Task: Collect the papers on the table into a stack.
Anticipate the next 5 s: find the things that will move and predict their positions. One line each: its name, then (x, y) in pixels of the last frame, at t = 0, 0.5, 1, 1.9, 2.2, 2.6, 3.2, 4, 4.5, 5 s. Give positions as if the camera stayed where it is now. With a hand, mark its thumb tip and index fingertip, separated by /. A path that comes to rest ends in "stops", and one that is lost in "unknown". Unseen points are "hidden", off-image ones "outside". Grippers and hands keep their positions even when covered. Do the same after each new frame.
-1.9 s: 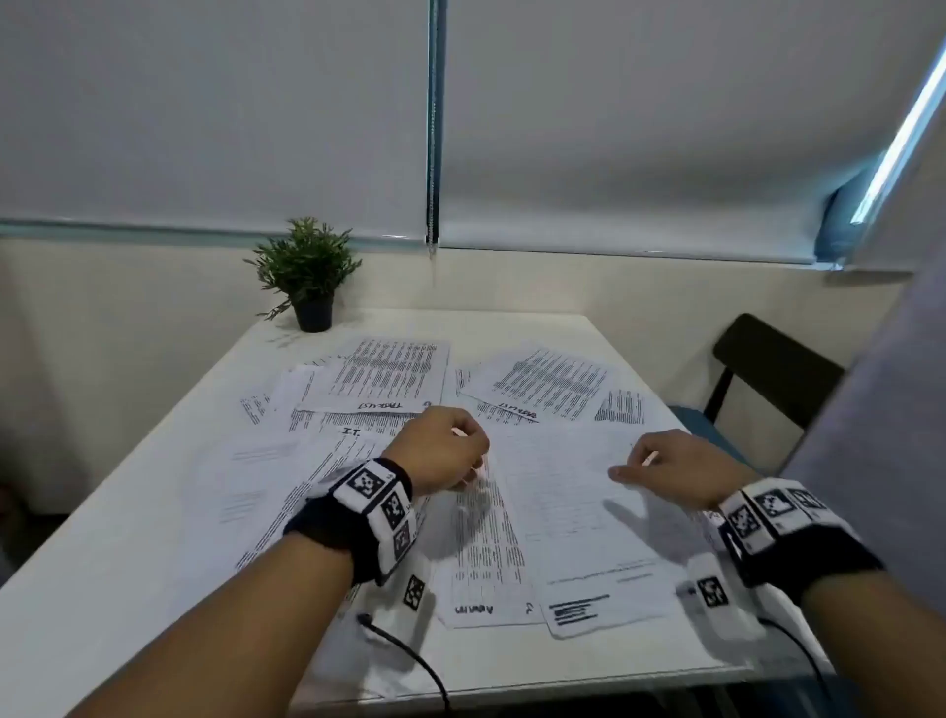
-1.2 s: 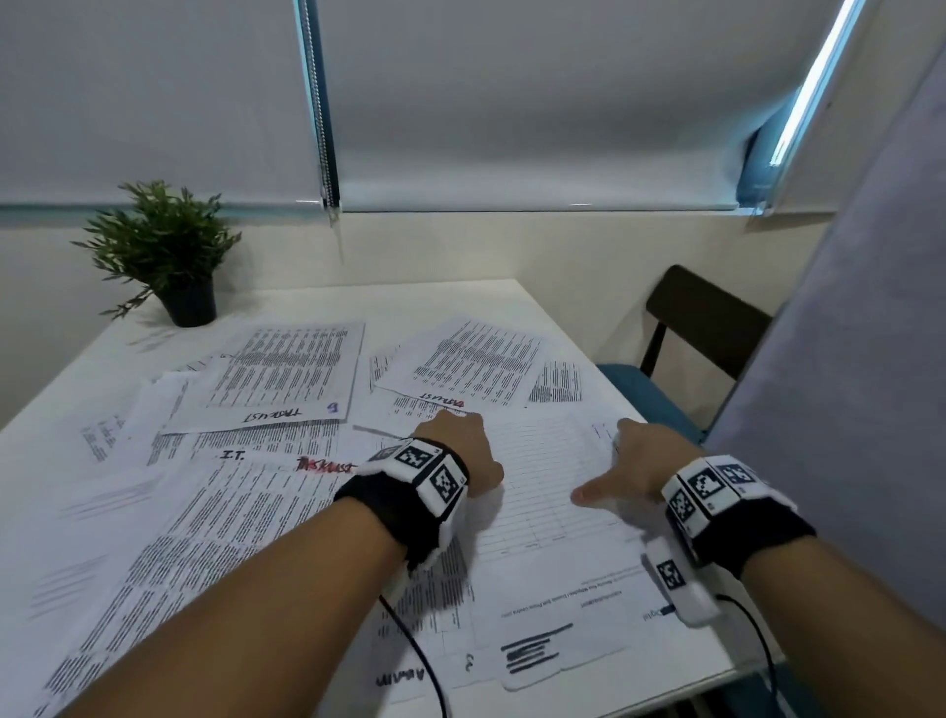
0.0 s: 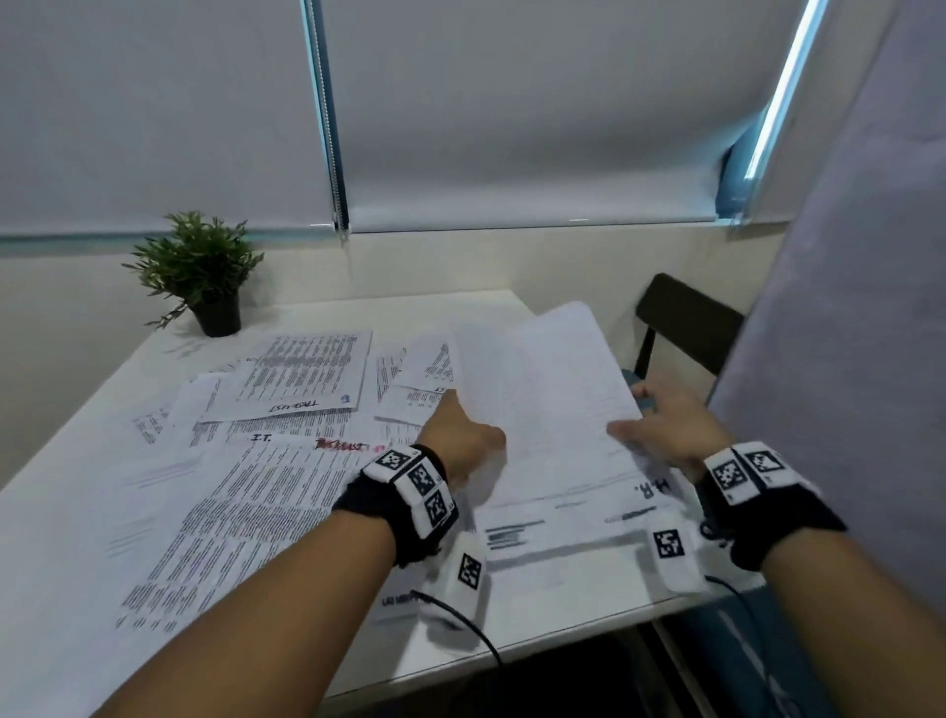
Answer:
form sheets with black bars: (550, 429) (528, 483) (476, 517) (476, 517) (476, 517) hidden hidden hidden hidden hidden
sheets marked I.T. with red writing: (244, 526) (244, 526) (254, 550) (510, 424) (549, 474) (539, 497) (539, 497) hidden hidden hidden
sheets marked TASKLIST and Admin: (293, 375) (293, 375) (293, 375) (293, 375) (293, 375) (293, 375) (300, 368) (363, 253) (540, 398) (557, 455)
left hand: (512, 445)/(496, 408) (291, 472)/(265, 459) (266, 538)/(227, 448) (395, 407)/(383, 397) (377, 408)/(374, 400) (287, 375)/(290, 391) (283, 406)/(256, 397) (273, 294)/(286, 320) (494, 404)/(448, 348) (495, 431)/(478, 390)
right hand: (611, 425)/(620, 410) (553, 438)/(580, 408) (319, 538)/(352, 506) (575, 437)/(582, 417) (596, 470)/(630, 444) (399, 375)/(437, 387) (319, 369)/(353, 373) (441, 315)/(425, 281) (587, 399)/(597, 386) (616, 436)/(627, 426)

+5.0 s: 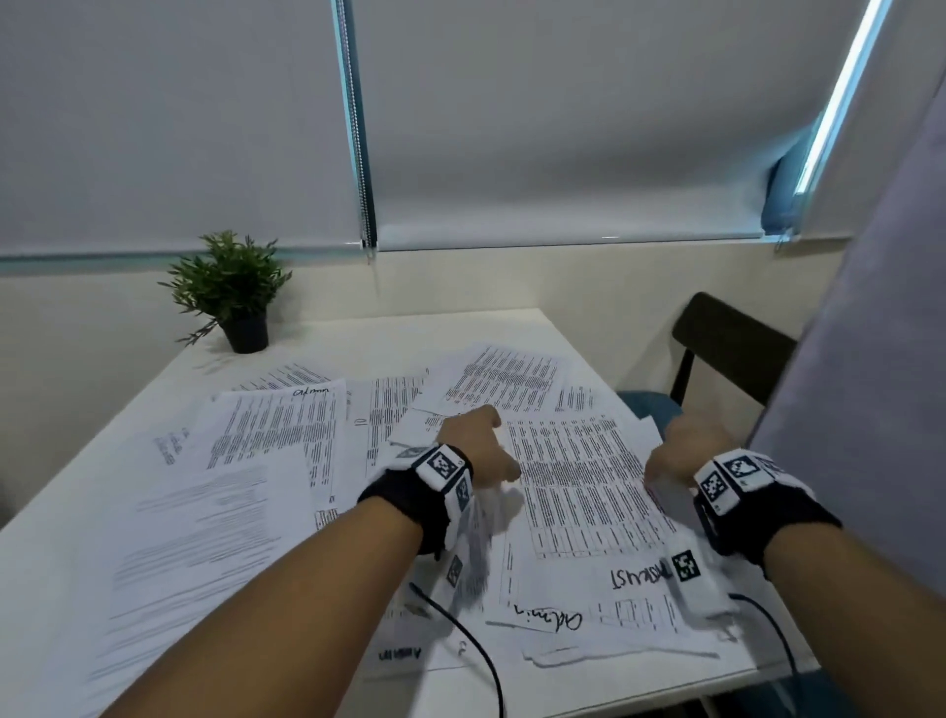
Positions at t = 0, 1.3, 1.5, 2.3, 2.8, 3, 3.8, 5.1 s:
sheets marked TASKLIST and Admin: (584, 496) (508, 466) (508, 466) hidden hidden hidden hidden hidden
sheets with faint paragraph text: (192, 563) (207, 583) (190, 576) (220, 277) (602, 479) (607, 517) (612, 459) (612, 459)
table sheets with cursive Admin heading: (269, 425) (269, 425) (269, 425) (269, 425) (269, 425) (269, 425) (269, 425) (238, 448)
left hand: (517, 467)/(500, 420) (146, 492)/(114, 430) (126, 487)/(102, 434) (108, 172)/(123, 126) (534, 465)/(533, 434) (532, 468)/(525, 446) (242, 441)/(227, 442) (193, 416)/(185, 384)
right hand: (651, 476)/(663, 465) (248, 549)/(265, 485) (253, 534)/(271, 473) (351, 318)/(379, 288) (695, 433)/(687, 425) (689, 479)/(683, 474) (360, 420)/(395, 399) (259, 486)/(282, 446)

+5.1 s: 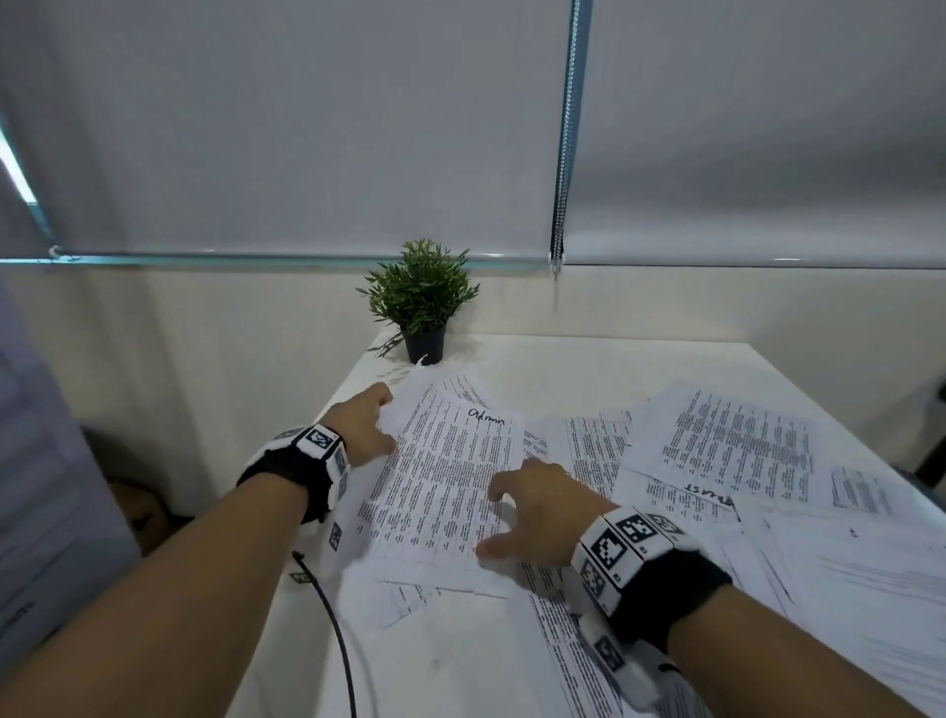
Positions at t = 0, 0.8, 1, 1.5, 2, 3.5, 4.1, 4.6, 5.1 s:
table sheets with cursive Admin heading: (440, 489) (532, 188) (851, 55) outside outside (938, 669) (938, 669) (938, 669) hidden
printed table sheets with corner holes: (402, 600) (402, 600) (402, 600) (402, 600) (402, 600) (458, 612) (412, 496) (852, 467) outside
left hand: (394, 441)/(386, 402) (419, 104)/(408, 70) outside (904, 618)/(843, 541) (902, 715)/(916, 687) (390, 519)/(363, 451) (391, 436)/(356, 288) (865, 409)/(848, 338) (912, 620)/(871, 646)
right hand: (477, 552)/(489, 497) (613, 360)/(683, 278) (848, 267)/(884, 196) outside outside (461, 582)/(488, 568) (541, 486)/(575, 450) outside outside

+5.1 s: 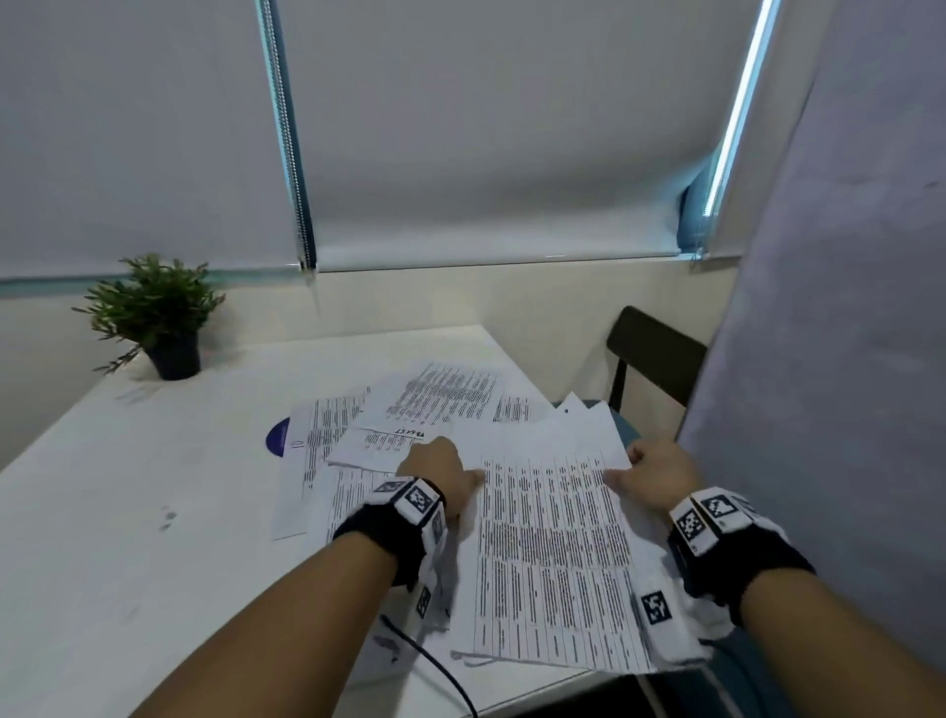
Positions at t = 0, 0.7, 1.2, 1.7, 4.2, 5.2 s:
printed table sheets with corner holes: (547, 540) (534, 563) (534, 563) (534, 563) hidden hidden
table sheets marked TASKLIST: (440, 400) (440, 400) (437, 392) (394, 348) (528, 478) (528, 478)
table sheets marked ADMIN 2: (355, 496) (355, 496) (355, 496) (355, 496) (354, 544) (166, 365)
left hand: (485, 467)/(452, 487) (352, 408)/(339, 427) (393, 421)/(367, 418) (331, 341)/(337, 340) (318, 469)/(291, 424) (201, 338)/(212, 242)
right hand: (604, 474)/(629, 482) (435, 430)/(454, 420) (418, 452)/(445, 442) (427, 404)/(446, 392) (386, 514)/(399, 462) (286, 438)/(355, 391)

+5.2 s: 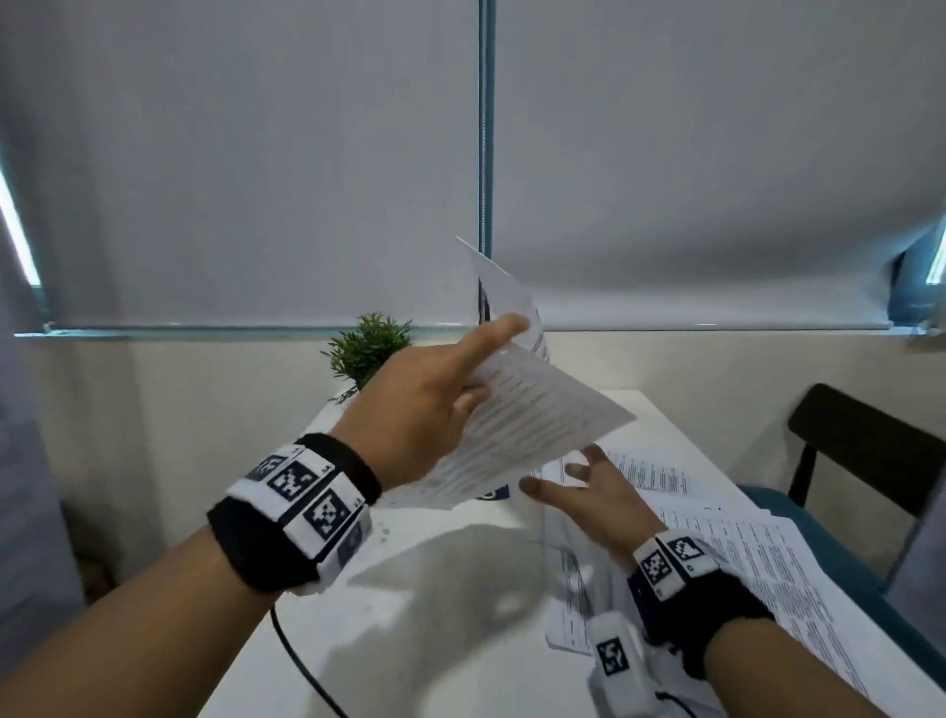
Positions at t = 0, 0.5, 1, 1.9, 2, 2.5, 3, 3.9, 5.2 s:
table sheets marked ADMIN 2: (503, 415) (509, 548) (526, 575) (745, 641) (741, 637) (739, 641) (686, 596) (629, 644) (532, 451)
sheets with dense printed columns: (647, 474) (647, 474) (647, 474) (647, 474) (647, 474) (647, 474) (625, 453) (569, 478) (611, 313)
left hand: (484, 391)/(515, 320) (440, 425)/(418, 482) (462, 508)/(432, 516) (642, 587)/(620, 526) (616, 553)/(606, 516) (548, 485)/(526, 495) (569, 452)/(524, 434) (523, 530)/(510, 514) (524, 399)/(527, 381)
right hand: (516, 482)/(557, 447) (570, 503)/(561, 491) (599, 539)/(597, 519) (823, 598)/(858, 621) (830, 599)/(870, 625) (717, 592)/(730, 544) (666, 574)/(685, 527) (637, 581)/(672, 548) (575, 429)/(573, 426)

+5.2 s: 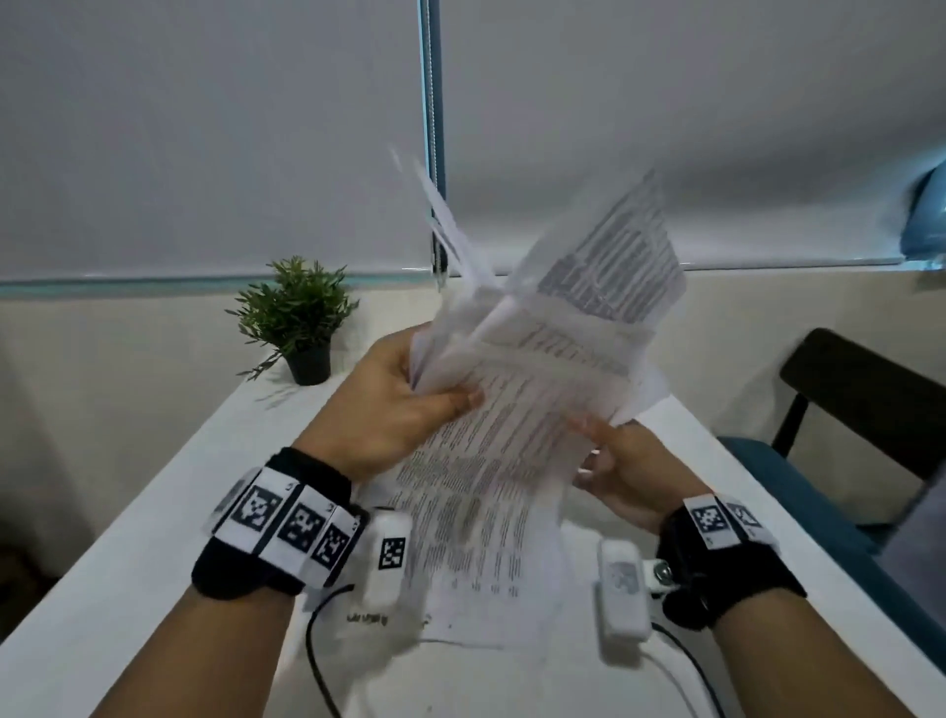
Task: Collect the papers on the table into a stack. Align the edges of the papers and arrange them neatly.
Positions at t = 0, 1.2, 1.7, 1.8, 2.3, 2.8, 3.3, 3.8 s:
table sheets marked ADMIN 2: (488, 474) (512, 480) (534, 512) (531, 510) (544, 505) (529, 526) (530, 520) (543, 524)
sheets with dense printed columns: (609, 259) (605, 227) (618, 275) (627, 286) hidden hidden hidden hidden
left hand: (476, 395)/(481, 366) (445, 474)/(421, 418) (459, 435)/(415, 368) (461, 431)/(408, 362) (470, 422)/(443, 381) (457, 444)/(420, 386) (443, 454)/(410, 401) (511, 445)/(480, 305)
right hand: (551, 427)/(549, 417) (592, 478)/(607, 438) (604, 459)/(634, 399) (603, 460)/(640, 394) (611, 449)/(646, 393) (618, 470)/(642, 422) (607, 477)/(630, 434) (605, 448)/(644, 404)

